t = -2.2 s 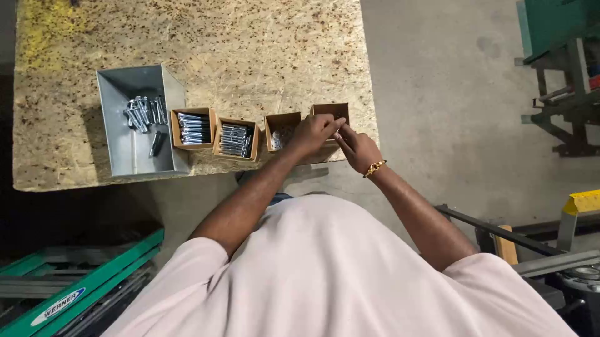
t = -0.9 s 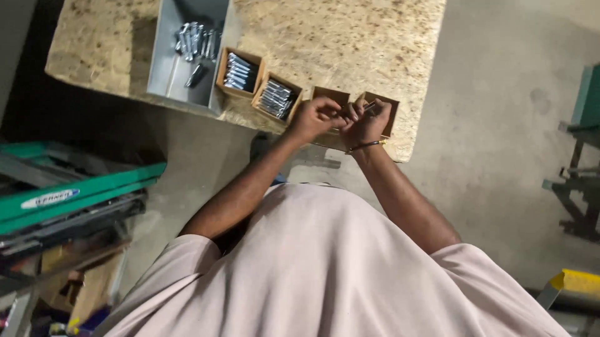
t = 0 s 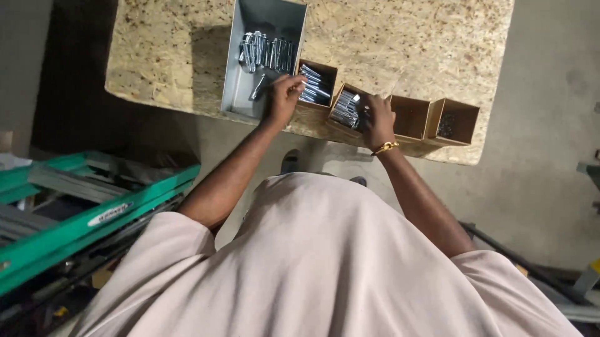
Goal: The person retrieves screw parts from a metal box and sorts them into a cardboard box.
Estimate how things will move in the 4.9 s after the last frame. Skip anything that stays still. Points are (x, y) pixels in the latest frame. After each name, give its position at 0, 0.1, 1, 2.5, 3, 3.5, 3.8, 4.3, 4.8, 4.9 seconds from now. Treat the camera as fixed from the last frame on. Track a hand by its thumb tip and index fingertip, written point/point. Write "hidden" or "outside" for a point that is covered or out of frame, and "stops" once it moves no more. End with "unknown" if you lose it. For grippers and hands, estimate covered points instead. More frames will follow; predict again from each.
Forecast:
silver anchor bolt: (257, 87) (257, 87) (262, 77) (322, 85) (358, 101) (398, 115) (422, 118) (458, 141) (458, 130) (459, 130)
left hand: (301, 85)/(307, 80) (305, 96)/(304, 93) (262, 96)/(260, 86) (319, 77)/(319, 75) (363, 102)/(354, 106) (416, 102)/(395, 117) (443, 111)/(428, 117) (490, 129)/(471, 134) (458, 110)/(441, 127) (467, 113)/(445, 126)
right hand: (360, 114)/(361, 103) (354, 120)/(356, 112) (367, 114)/(369, 111) (317, 97)/(324, 102) (358, 117)/(361, 107) (395, 130)/(395, 117) (423, 123)/(424, 117) (456, 144)/(463, 130) (461, 132)/(465, 129) (461, 132)/(466, 129)

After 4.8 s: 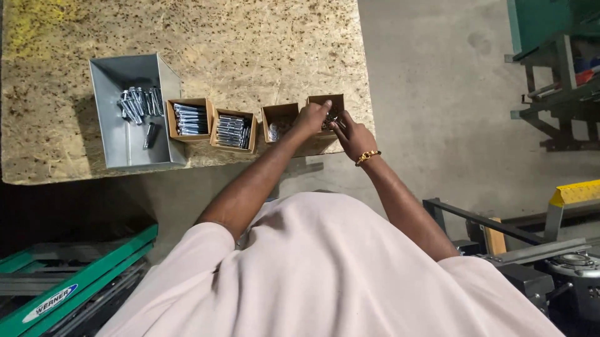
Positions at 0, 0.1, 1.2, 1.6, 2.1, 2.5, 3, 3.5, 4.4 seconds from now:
silver anchor bolt: (337, 123) (339, 123) (261, 127) (211, 149) (189, 123) hidden hidden hidden hidden
silver anchor bolt: (150, 135) (150, 135) (150, 135) (150, 135) (150, 135) (148, 132) (146, 129) (166, 126) (241, 125)
left hand: (331, 105)/(326, 124) (336, 106)/(326, 123) (267, 138)/(258, 130) (216, 147)/(217, 142) (190, 129)/(187, 126) (162, 127)/(160, 117) (144, 139)/(139, 130) (162, 126)/(162, 127) (227, 121)/(223, 126)
right hand: (330, 124)/(337, 120) (331, 124)/(339, 120) (276, 102)/(273, 119) (270, 102)/(268, 109) (241, 137)/(246, 129) (241, 126)/(242, 123) (233, 129)/(242, 132) (245, 139)/(238, 112) (242, 130)/(240, 134)

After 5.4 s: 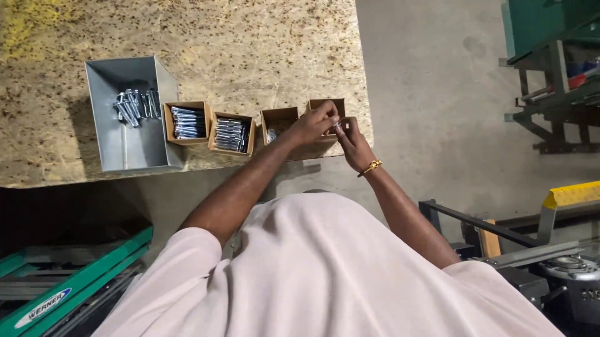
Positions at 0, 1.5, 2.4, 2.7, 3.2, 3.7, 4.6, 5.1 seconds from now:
silver anchor bolt: (337, 125) (342, 125) (299, 132) (282, 131) (208, 138) (189, 128) hidden hidden
left hand: (337, 119)/(336, 119) (341, 117)/(337, 124) (262, 99)/(264, 112) (274, 130)/(269, 126) (214, 137)/(211, 135) (193, 133)/(189, 131) (216, 119)/(212, 116) (207, 130)/(206, 126)
right hand: (336, 127)/(338, 122) (338, 125)/(345, 123) (293, 136)/(301, 136) (297, 102)/(297, 115) (282, 97)/(279, 106) (241, 142)/(244, 139) (244, 140)/(240, 131) (235, 143)/(237, 141)

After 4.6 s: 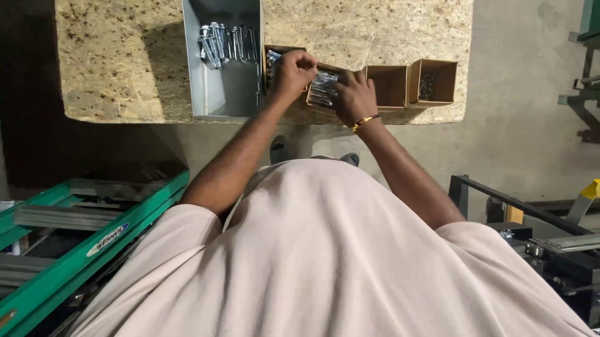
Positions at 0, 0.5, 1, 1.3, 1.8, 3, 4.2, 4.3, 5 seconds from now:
silver anchor bolt: hidden hidden hidden hidden (215, 30) (306, 58) (409, 97) (421, 91) (457, 96)
left hand: (317, 69)/(316, 66) (304, 80)/(304, 76) (314, 102)/(314, 101) (302, 86)/(302, 86) (229, 55)/(230, 36) (311, 65)/(302, 50) (416, 84)/(400, 98) (429, 79)/(415, 98) (456, 87)/(448, 89)
right hand: (335, 96)/(331, 85) (328, 98)/(332, 97) (343, 95)/(339, 81) (342, 101)/(338, 89) (348, 96)/(341, 77) (312, 69)/(312, 71) (403, 98)/(400, 93) (414, 94)/(411, 88) (454, 97)/(460, 88)

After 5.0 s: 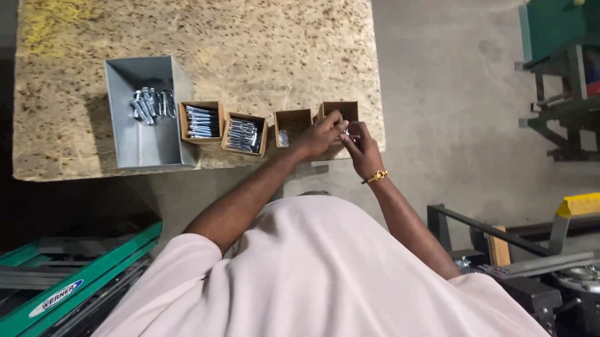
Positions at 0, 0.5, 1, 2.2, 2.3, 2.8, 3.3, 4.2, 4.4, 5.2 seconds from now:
silver anchor bolt: (347, 134) (351, 133) (355, 131) (273, 137) (267, 136) (206, 131) (203, 124) hidden hidden hidden
metal anchor sleeve: hidden hidden hidden hidden hidden (287, 115) (262, 132) (278, 131) (276, 133) (269, 133)
left hand: (346, 126)/(343, 128) (358, 114)/(344, 134) (350, 118)/(344, 128) (273, 138)/(266, 131) (270, 138)/(265, 131) (201, 137)/(198, 136) (196, 132)/(198, 135) (260, 140)/(262, 139) (260, 138)/(265, 133) (260, 139)/(266, 132)
right hand: (339, 135)/(345, 127) (344, 135)/(352, 130) (347, 131)/(353, 125) (291, 103)/(288, 120) (287, 106)/(280, 122) (287, 104)/(282, 112) (258, 131)/(262, 122) (271, 129)/(277, 122) (272, 128)/(278, 122) (264, 131)/(270, 122)

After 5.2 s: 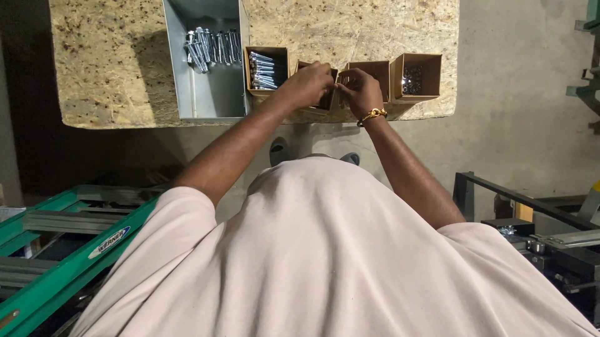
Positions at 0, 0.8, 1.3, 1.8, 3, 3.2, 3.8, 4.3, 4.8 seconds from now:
silver anchor bolt: hidden hidden hidden hidden hidden hidden (230, 26) (284, 65) (313, 83)
left hand: (325, 94)/(331, 87) (323, 91)/(329, 84) (321, 80)/(319, 83) (308, 71)/(309, 67) (226, 35)/(224, 13) (233, 44)/(234, 23) (236, 38)/(235, 18) (288, 67)/(276, 53) (308, 85)/(308, 89)
right hand: (333, 85)/(339, 75) (336, 78)/(343, 73) (332, 81)/(339, 78) (330, 87)/(332, 92) (324, 69)/(322, 60) (313, 81)/(312, 60) (315, 69)/(314, 68) (290, 77)/(286, 67) (313, 84)/(311, 94)

